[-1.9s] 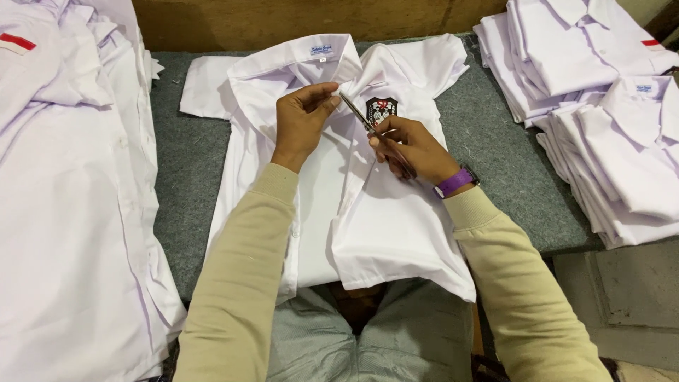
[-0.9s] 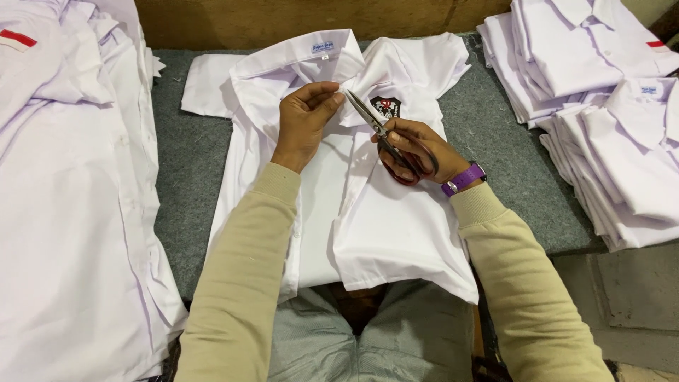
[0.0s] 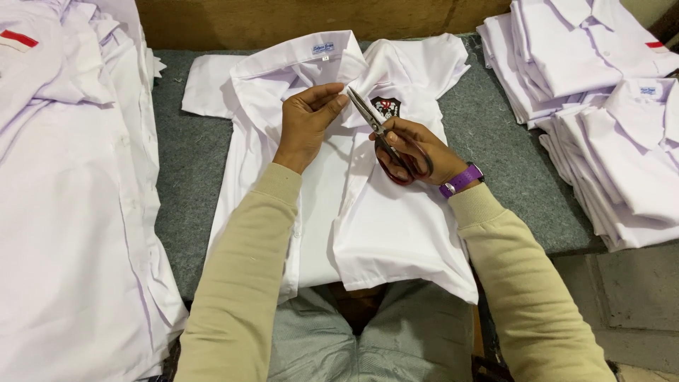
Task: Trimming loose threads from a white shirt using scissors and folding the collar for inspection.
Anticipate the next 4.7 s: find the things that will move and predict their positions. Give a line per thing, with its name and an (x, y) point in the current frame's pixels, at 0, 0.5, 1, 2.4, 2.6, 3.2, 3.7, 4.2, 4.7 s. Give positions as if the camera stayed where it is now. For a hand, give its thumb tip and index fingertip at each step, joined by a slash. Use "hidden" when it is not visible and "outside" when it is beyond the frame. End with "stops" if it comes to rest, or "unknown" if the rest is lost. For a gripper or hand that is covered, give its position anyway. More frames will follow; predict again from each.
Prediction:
left hand: (349, 97)/(343, 84) (344, 97)/(342, 86) (337, 95)/(330, 87) (336, 94)/(330, 74) (337, 95)/(332, 76) (339, 94)/(328, 67) (337, 93)/(333, 71) (343, 93)/(335, 65) (341, 92)/(335, 71)
right hand: (387, 134)/(378, 140) (388, 138)/(379, 139) (386, 143)/(375, 142) (383, 142)/(375, 149) (383, 140)/(375, 149) (389, 136)/(371, 149) (384, 138)/(374, 143) (396, 132)/(375, 125) (399, 133)/(373, 128)

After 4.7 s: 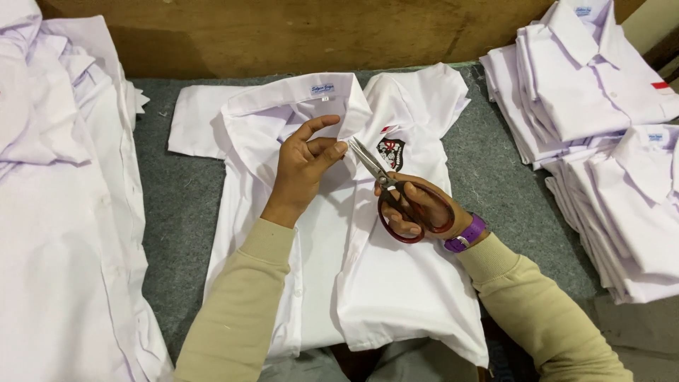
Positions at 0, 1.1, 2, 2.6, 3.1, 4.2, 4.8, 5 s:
right hand: (405, 188)/(377, 180) (416, 183)/(375, 212) (408, 197)/(369, 213) (386, 195)/(393, 165) (387, 192)/(395, 164) (388, 193)/(398, 168) stops

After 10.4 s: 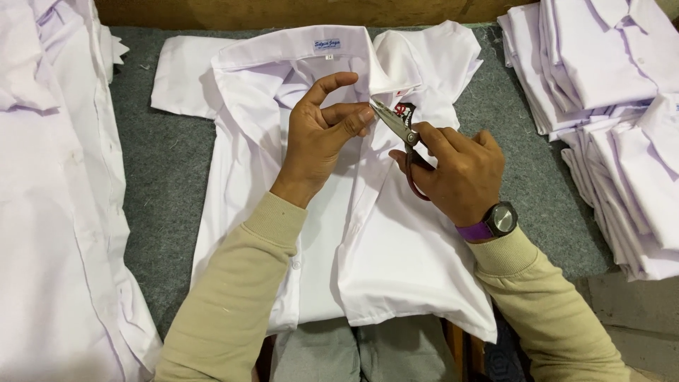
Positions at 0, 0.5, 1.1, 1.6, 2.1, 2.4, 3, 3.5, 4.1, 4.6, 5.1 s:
red-handled scissors: (411, 140) (411, 141) (409, 144) (408, 144) (403, 149) (400, 150) (384, 137) (375, 129) (369, 126) stops
left hand: (369, 114)/(356, 81) (369, 115)/(356, 81) (368, 115)/(354, 81) (357, 108)/(347, 79) (330, 104)/(344, 89) (320, 97)/(324, 91) (324, 94)/(329, 97) (321, 89)/(326, 91) (323, 90)/(327, 94) (331, 99)/(337, 105) (334, 99)/(342, 103)
right hand: (392, 148)/(418, 130) (391, 149)/(418, 131) (390, 153)/(416, 136) (395, 154)/(415, 132) (392, 164)/(403, 141) (389, 163)/(401, 142) (380, 149)/(396, 132) (379, 136)/(390, 118) (368, 132)/(383, 119) (360, 130)/(381, 116) (371, 134)/(376, 110)

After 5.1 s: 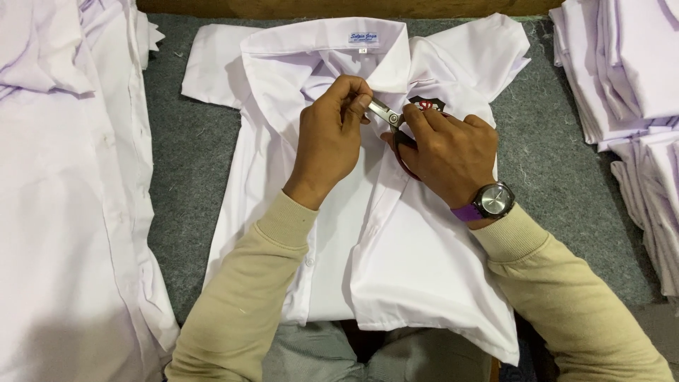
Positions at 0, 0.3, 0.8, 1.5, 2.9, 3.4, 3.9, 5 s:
red-handled scissors: (396, 122) (397, 127) (552, 75) (548, 107) stops
left hand: (362, 93)/(370, 99) (340, 79)/(344, 86) (193, 77)/(157, 43) (243, 58)/(220, 51) unknown
right hand: (399, 132)/(406, 107) (395, 136)/(411, 115) (538, 97)/(563, 68) (443, 115)/(469, 70) (472, 61)/(465, 70) (471, 60)/(464, 70) (476, 62)/(474, 60) (490, 45)/(493, 25)

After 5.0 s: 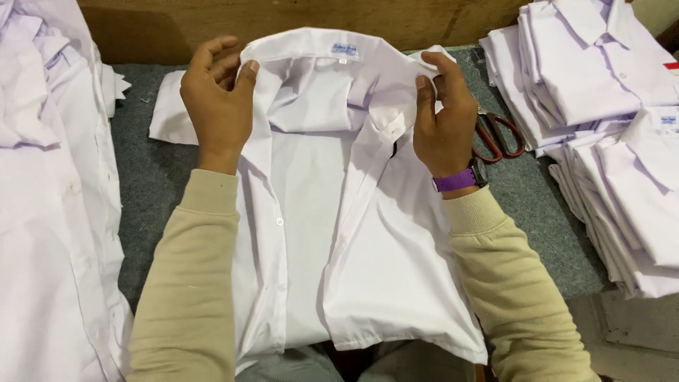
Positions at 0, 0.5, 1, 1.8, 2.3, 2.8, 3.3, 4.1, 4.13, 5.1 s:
white short-sleeved shirt with crest: (324, 199) (330, 213) (327, 212) (322, 207) stops
left hand: (256, 63)/(242, 45) (284, 106)/(284, 104) (268, 121)/(279, 120) (300, 130)/(293, 120) (315, 135)/(318, 126) (315, 135)/(316, 127) stops
right hand: (424, 78)/(423, 61) (401, 88)/(399, 80) (397, 94)/(421, 100) (345, 134)/(353, 125) (332, 143)/(334, 134) (345, 137)/(346, 133) (345, 134)/(350, 134) (324, 142)/(323, 137) stops

